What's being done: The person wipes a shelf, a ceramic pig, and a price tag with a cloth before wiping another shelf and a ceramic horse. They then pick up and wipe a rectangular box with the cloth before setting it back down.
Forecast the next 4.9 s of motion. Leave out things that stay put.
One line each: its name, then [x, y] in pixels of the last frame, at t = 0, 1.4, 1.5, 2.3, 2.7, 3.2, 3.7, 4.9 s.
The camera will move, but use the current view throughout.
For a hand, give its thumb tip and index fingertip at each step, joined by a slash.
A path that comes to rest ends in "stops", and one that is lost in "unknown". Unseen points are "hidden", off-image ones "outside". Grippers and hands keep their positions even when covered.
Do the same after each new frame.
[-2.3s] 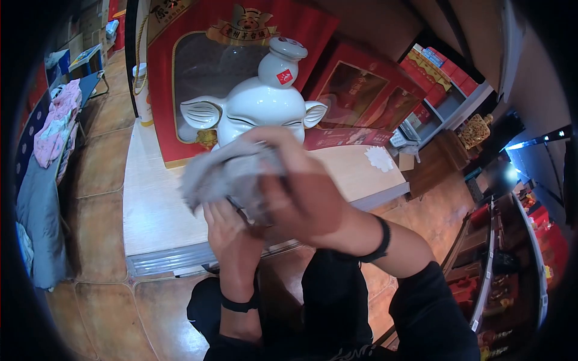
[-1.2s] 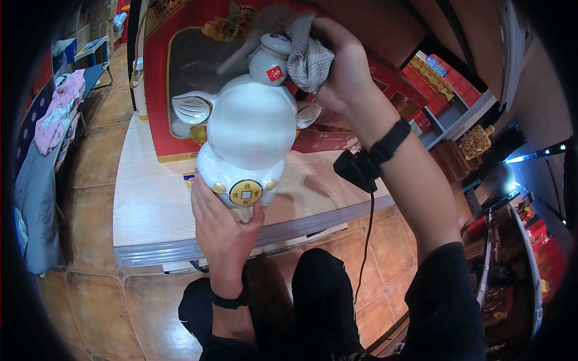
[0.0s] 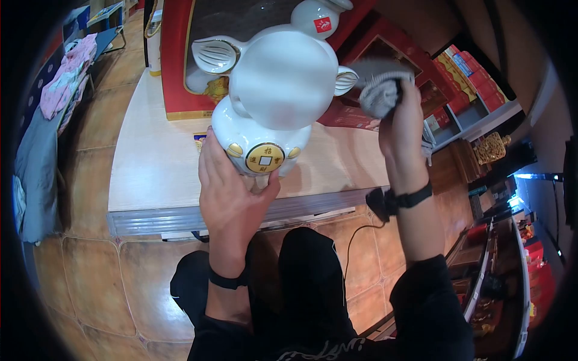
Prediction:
gray cleaning cloth: [381, 88] [306, 164] [304, 181] [247, 184] [212, 134] [220, 134] [193, 136] [199, 130]
left hand: [267, 173]/[211, 128] [271, 170]/[225, 128] [268, 172]/[223, 130] [245, 182]/[225, 155] [216, 152]/[206, 121] [225, 169]/[236, 136] [195, 143]/[185, 135] [205, 143]/[190, 124]
right hand: [403, 77]/[389, 70] [312, 163]/[299, 165] [318, 176]/[296, 171] [313, 199]/[304, 171] [303, 191]/[306, 152] unknown

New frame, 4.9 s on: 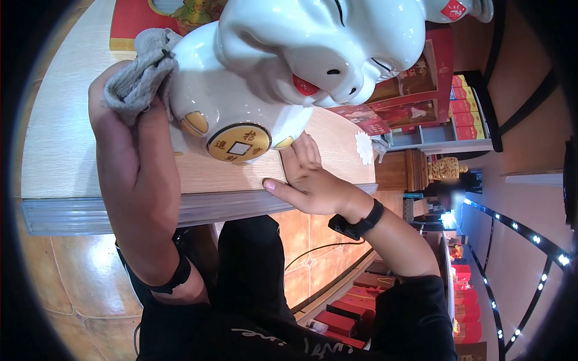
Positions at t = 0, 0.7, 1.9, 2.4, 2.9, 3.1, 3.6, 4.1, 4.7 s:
gray cleaning cloth: [143, 76] [76, 118] [295, 188] [289, 186] [293, 182] [293, 184] [292, 182] [291, 184] [347, 240]
starburst price tag: [364, 147] [364, 147] [364, 147] [361, 143] [370, 159] [385, 158] [374, 122] [352, 114] [405, 159]
left hand: [147, 102]/[133, 61] [66, 152]/[48, 110] [289, 188]/[293, 158] [284, 184]/[287, 154] [288, 181]/[293, 158] [287, 182]/[292, 160] [285, 179]/[291, 159] [287, 184]/[290, 163] [335, 237]/[361, 207]
right hand: [267, 188]/[279, 133] [265, 186]/[278, 135] [293, 172]/[296, 130] [351, 130]/[356, 144] [372, 150]/[378, 151] [402, 154]/[404, 155] [405, 138]/[397, 137] [382, 121]/[375, 119] [397, 185]/[388, 168]

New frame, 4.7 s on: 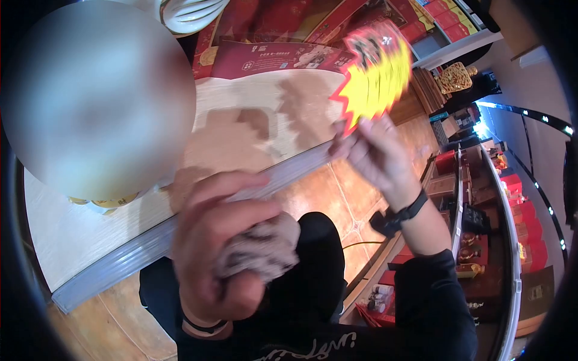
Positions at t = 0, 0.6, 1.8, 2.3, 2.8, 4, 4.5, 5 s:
gray cleaning cloth: [259, 247] [261, 219] [250, 212] [246, 193] outside [297, 160] [299, 140] hidden
starburst price tag: [374, 79] [307, 137] [311, 67] [311, 67] [311, 67] [311, 67] [311, 67] hidden
left hand: [247, 245]/[263, 193] [240, 221]/[269, 166] [225, 198]/[251, 156] [225, 268]/[185, 194] [103, 194]/[54, 173] [123, 228]/[43, 176] [125, 269]/[50, 191] unknown
right hand: [366, 119]/[343, 101] [364, 122]/[352, 102] [351, 69]/[352, 64] [269, 227]/[228, 185] [159, 10]/outside [309, 181]/[294, 153] [311, 167]/[302, 143] unknown

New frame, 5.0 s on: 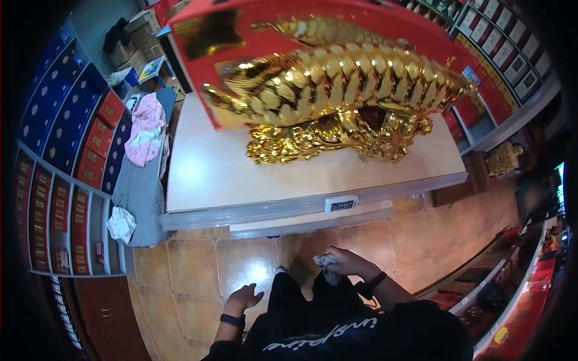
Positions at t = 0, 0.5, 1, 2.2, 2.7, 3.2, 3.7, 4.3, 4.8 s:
gray cleaning cloth: [326, 265] [298, 296] [268, 234] [303, 269] [241, 286] [234, 314] [179, 264] [168, 212] [182, 200]
left hand: [264, 293]/[254, 285] [257, 318]/[256, 315] [261, 330]/[264, 318] [229, 335]/[219, 333] [172, 342]/[176, 344] [125, 331]/[127, 330] [109, 324]/[113, 325] [88, 245]/[91, 250] [99, 186]/[101, 190]
right hand: [328, 268]/[325, 260] [304, 286]/[293, 281] [277, 247]/[269, 226] [296, 271]/[312, 274] [228, 286]/[251, 294] [216, 303]/[229, 317] [169, 269]/[185, 270] [159, 218]/[166, 216] [183, 206]/[187, 202]

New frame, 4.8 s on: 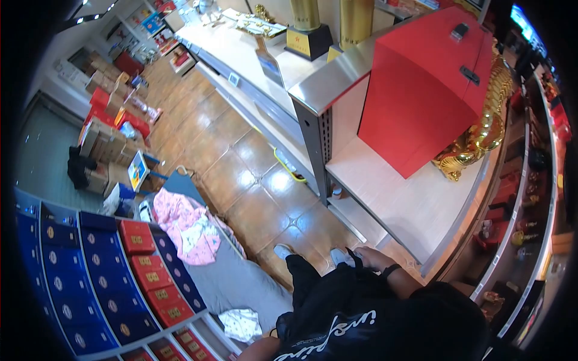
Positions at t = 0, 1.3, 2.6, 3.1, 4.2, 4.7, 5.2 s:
gray cleaning cloth: [348, 258] [245, 100] [228, 68] [227, 66] [232, 70] [228, 63] [226, 64]
left hand: [278, 329]/[277, 329] [191, 164]/[196, 162] [219, 64]/[224, 56] [225, 63]/[229, 57] stops
right hand: [356, 262]/[352, 257] [247, 113]/[248, 94] [227, 68]/[238, 59] [229, 66]/[238, 52] [235, 68]/[241, 62] [229, 64]/[233, 57] [226, 65]/[230, 58]

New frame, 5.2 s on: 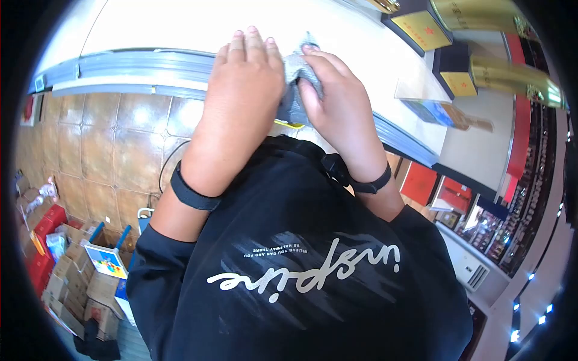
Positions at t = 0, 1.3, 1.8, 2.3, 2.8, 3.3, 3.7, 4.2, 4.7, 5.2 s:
gray cleaning cloth: [298, 79] [314, 87] [310, 90] [319, 90] [293, 74] [317, 85] [331, 84] [320, 46] outside [291, 25]
left hand: [262, 72]/[267, 38] [264, 69]/[266, 38] [261, 68]/[260, 39] [266, 68]/[266, 37] [255, 67]/[260, 41] [257, 70]/[272, 41] [268, 72]/[284, 37] [342, 79]/[339, 35] [197, 13]/outside [318, 61]/[308, 15]
right hand: [302, 84]/[304, 59] [323, 76]/[330, 51] [324, 76]/[329, 48] [331, 99]/[333, 62] [294, 61]/[295, 28] [334, 77]/[343, 52] [385, 89]/[380, 67] [367, 91]/[379, 77] [366, 93]/[379, 78] [364, 95]/[380, 81]

